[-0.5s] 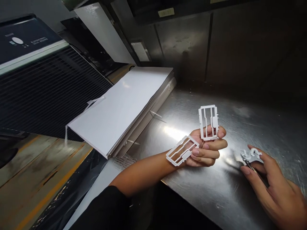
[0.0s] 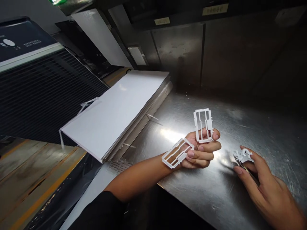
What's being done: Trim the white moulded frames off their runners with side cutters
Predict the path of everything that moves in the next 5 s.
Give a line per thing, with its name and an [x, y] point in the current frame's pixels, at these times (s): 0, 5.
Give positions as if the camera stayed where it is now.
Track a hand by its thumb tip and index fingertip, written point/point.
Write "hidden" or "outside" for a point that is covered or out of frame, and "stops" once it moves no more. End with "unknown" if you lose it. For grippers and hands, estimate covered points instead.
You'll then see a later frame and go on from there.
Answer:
left hand: [213, 129]/[213, 138] [102, 185]/[98, 186]

